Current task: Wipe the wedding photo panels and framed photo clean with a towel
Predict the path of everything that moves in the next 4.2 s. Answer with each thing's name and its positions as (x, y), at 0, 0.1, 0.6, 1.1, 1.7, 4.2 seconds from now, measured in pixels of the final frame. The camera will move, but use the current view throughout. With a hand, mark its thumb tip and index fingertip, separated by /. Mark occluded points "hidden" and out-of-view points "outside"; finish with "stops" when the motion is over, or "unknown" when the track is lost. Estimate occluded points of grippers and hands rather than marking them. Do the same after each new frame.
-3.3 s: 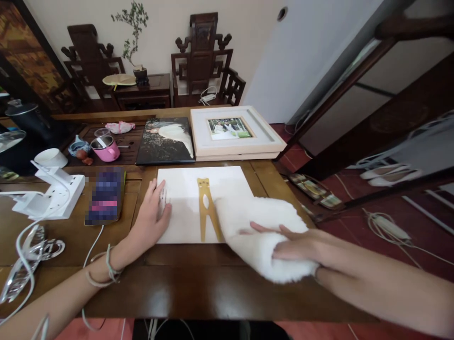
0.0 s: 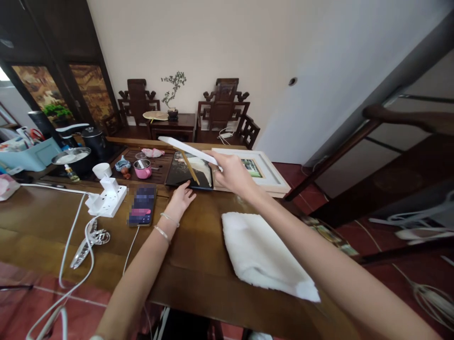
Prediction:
white towel: (264, 255) (264, 255) (264, 255) (264, 255) (264, 255) (316, 231)
white wedding photo panel: (192, 152) (187, 153) (180, 153) (184, 167) (190, 169) (194, 170)
black wedding photo panel: (190, 171) (190, 171) (187, 190) (189, 238) (187, 245) hidden
left hand: (188, 180)/(189, 180) (187, 176)/(188, 178) (183, 208)/(176, 212) (183, 278)/(168, 270) (186, 288)/(165, 281) unknown
right hand: (219, 167)/(201, 152) (219, 170)/(200, 154) (211, 168)/(192, 154) (198, 177)/(186, 167) (191, 186)/(191, 179) (330, 217)/(345, 210)

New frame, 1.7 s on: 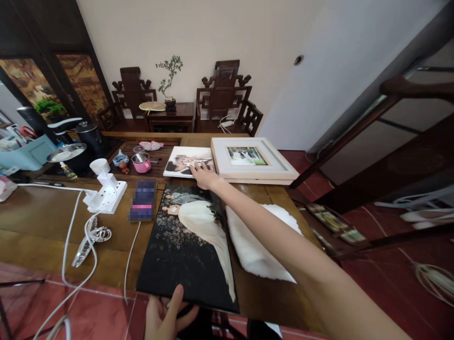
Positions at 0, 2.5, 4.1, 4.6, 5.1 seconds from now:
white towel: (261, 243) (332, 222) (325, 185) (267, 225) (250, 216)
black wedding photo panel: (190, 241) hidden (231, 218) (226, 216) (232, 220)
right hand: (192, 179)/(191, 172) (349, 206)/(365, 197) (322, 195)/(339, 165) (274, 252)/(250, 251) (260, 241)/(228, 236)

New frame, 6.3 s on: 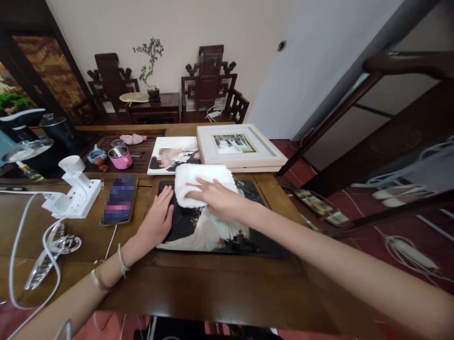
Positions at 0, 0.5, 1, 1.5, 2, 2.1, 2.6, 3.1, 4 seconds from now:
white towel: (204, 183) (213, 224) (217, 250) (217, 197) (225, 192) (227, 186) (241, 217) (252, 250) (283, 264)
right hand: (219, 203)/(184, 199) (229, 254)/(191, 252) (203, 281)/(194, 280) (236, 223)/(199, 221) (248, 216)/(212, 215) (249, 210)/(215, 207) (280, 245)/(238, 244) (294, 281)/(252, 284) (333, 296)/(288, 288)

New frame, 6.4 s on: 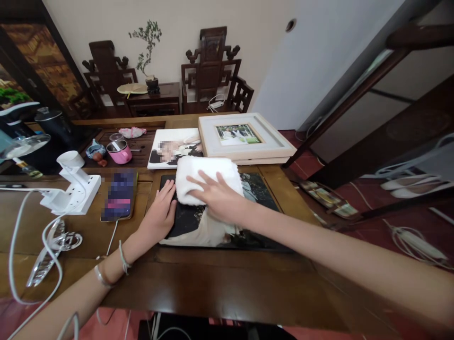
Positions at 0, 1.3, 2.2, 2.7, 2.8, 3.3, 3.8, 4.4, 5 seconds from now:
white towel: (208, 179) (222, 212) (253, 178) (245, 205) (249, 184) (282, 243) (249, 177) (256, 201) (251, 185)
right hand: (216, 199)/(186, 192) (252, 239)/(213, 240) (278, 199)/(244, 191) (283, 237)/(247, 236) (280, 210)/(248, 209) (326, 276)/(282, 269) (277, 203)/(247, 201) (298, 224)/(256, 222) unknown

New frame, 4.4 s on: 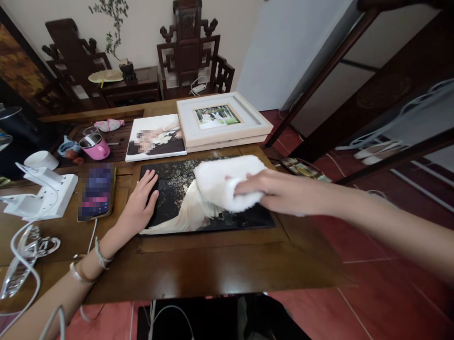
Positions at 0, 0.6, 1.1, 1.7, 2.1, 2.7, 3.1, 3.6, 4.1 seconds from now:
white towel: (229, 182) (225, 168) (222, 158) (240, 194) (225, 158) (225, 191) (216, 187) (196, 172) (208, 227)

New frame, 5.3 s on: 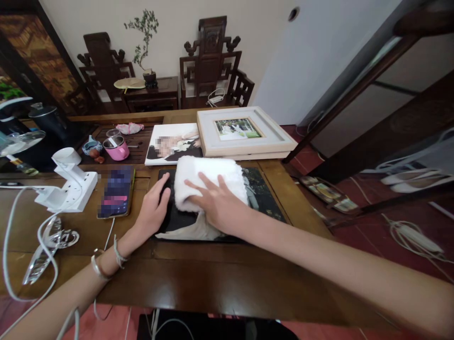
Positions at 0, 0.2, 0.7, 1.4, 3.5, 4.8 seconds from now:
white towel: (209, 183) (198, 218) (209, 179) (208, 170) (247, 169) (270, 237)
left hand: (169, 189)/(171, 174) (158, 181)/(162, 169) (174, 196)/(179, 183) stops
right hand: (211, 206)/(185, 201) (204, 253)/(186, 256) (225, 200)/(193, 191) (222, 181)/(197, 181) (280, 187)/(266, 190) (289, 268)/(284, 286)

